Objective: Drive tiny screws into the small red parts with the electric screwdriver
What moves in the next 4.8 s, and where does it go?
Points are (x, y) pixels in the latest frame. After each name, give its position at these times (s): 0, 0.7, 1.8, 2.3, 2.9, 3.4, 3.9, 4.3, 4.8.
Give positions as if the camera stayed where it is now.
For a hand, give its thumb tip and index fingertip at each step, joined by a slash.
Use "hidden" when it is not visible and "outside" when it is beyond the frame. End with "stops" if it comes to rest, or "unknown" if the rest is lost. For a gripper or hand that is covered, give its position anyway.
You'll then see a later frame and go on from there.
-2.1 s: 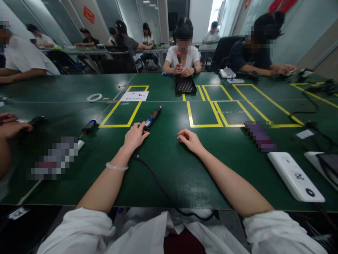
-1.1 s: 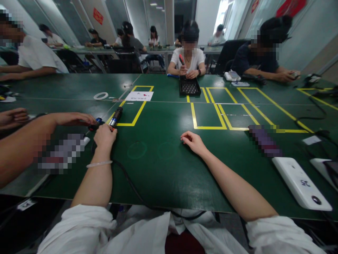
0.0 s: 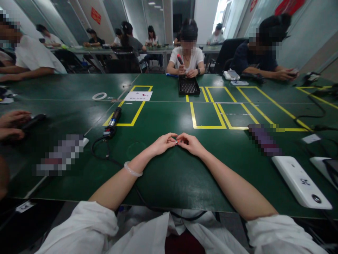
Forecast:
black and blue corded electric screwdriver: (113, 122) (113, 122) (113, 122) (114, 122) (154, 123) (175, 128) (176, 129) (176, 128) (164, 122)
left hand: (177, 144)/(178, 138) (177, 142)/(176, 140) (134, 127)/(128, 121) (121, 132)/(112, 128) (159, 136)/(153, 130) (176, 145)/(173, 134) (177, 145)/(174, 134) (177, 143)/(174, 132) (164, 136)/(162, 125)

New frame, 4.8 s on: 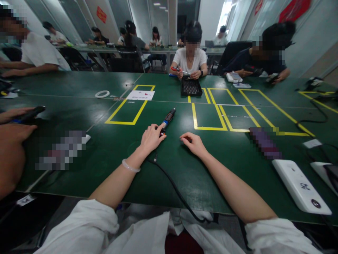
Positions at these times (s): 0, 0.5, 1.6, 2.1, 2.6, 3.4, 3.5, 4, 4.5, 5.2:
black and blue corded electric screwdriver: (166, 121) (129, 116) (118, 119) (118, 119) (118, 119) (118, 119) (118, 119) (118, 119) (119, 119) (165, 124)
small red part with metal tab: hidden hidden (162, 130) (176, 143) stops
left hand: (165, 136)/(164, 124) (130, 127)/(125, 119) (161, 132)/(162, 131) (176, 145)/(178, 138) (176, 145)/(176, 142) (176, 144)/(177, 142) (177, 144)/(177, 142) (137, 123)/(131, 117) (127, 130)/(118, 125) (165, 139)/(163, 128)
right hand: (182, 139)/(180, 139) (183, 139)/(181, 140) (181, 141)/(179, 140) (178, 146)/(176, 143) (178, 145)/(178, 143) stops

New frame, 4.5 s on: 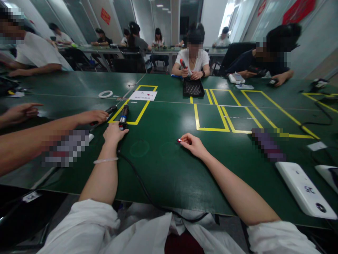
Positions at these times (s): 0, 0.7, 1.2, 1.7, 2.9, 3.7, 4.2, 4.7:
black and blue corded electric screwdriver: (123, 119) (168, 124) (185, 132) (185, 132) (155, 119) (124, 117) stops
small red part with metal tab: (180, 140) (180, 141) (181, 143) hidden hidden hidden (134, 123) (177, 144)
left hand: (130, 130)/(121, 124) (167, 139)/(165, 128) (178, 147)/(180, 135) (178, 147)/(180, 135) (152, 131)/(149, 123) (127, 128)/(121, 123) (138, 123)/(137, 122) (176, 145)/(179, 140)

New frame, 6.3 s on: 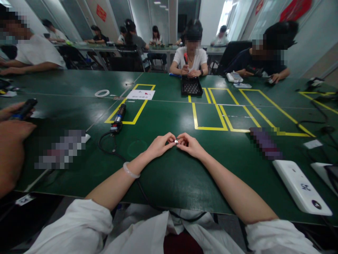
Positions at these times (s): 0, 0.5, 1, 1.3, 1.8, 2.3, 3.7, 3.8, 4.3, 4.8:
black and blue corded electric screwdriver: (119, 118) (119, 118) (119, 118) (134, 118) (170, 125) (180, 131) (181, 130) (181, 129) (145, 117) (116, 117)
left hand: (176, 144)/(176, 142) (141, 125)/(135, 118) (126, 130)/(117, 123) (137, 130)/(129, 124) (168, 141)/(165, 129) (175, 147)/(175, 134) (177, 144)/(177, 132) (176, 143)/(176, 131) (145, 128)/(140, 120) (119, 126)/(110, 121)
right hand: (177, 145)/(177, 141) (178, 145)/(177, 142) (178, 145)/(177, 142) (177, 144)/(177, 143) (178, 143)/(178, 141) (178, 144)/(179, 142) (178, 142)/(177, 137) (179, 141)/(179, 137) stops

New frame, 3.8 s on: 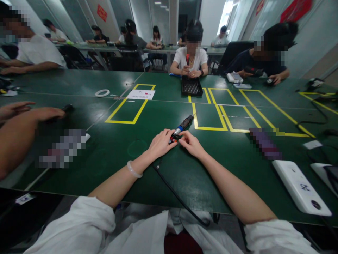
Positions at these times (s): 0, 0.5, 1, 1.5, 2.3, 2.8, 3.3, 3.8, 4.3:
black and blue corded electric screwdriver: (181, 129) (145, 117) (117, 116) stops
small red part with metal tab: hidden hidden hidden hidden (166, 132) (177, 139) stops
left hand: (176, 143)/(176, 131) (145, 128)/(140, 120) (120, 126)/(111, 121) (118, 126)/(110, 123) (166, 131)/(167, 130) (177, 141)/(179, 134) (178, 139)/(177, 137) (178, 140)/(179, 138) (131, 122)/(124, 116)

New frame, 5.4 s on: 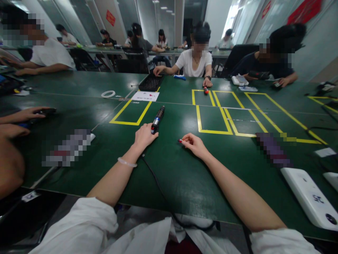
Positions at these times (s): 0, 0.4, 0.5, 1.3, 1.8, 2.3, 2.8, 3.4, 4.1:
black and blue corded electric screwdriver: (157, 121) (194, 134) (194, 133) (192, 134) (192, 134) (189, 133) (149, 119) (127, 116) (127, 118)
left hand: (158, 134)/(153, 126) (180, 146)/(183, 135) (181, 146)/(183, 135) (180, 148)/(182, 135) (183, 146)/(184, 134) (180, 145)/(183, 133) (147, 130)/(144, 121) (128, 126)/(122, 123) (176, 146)/(181, 139)

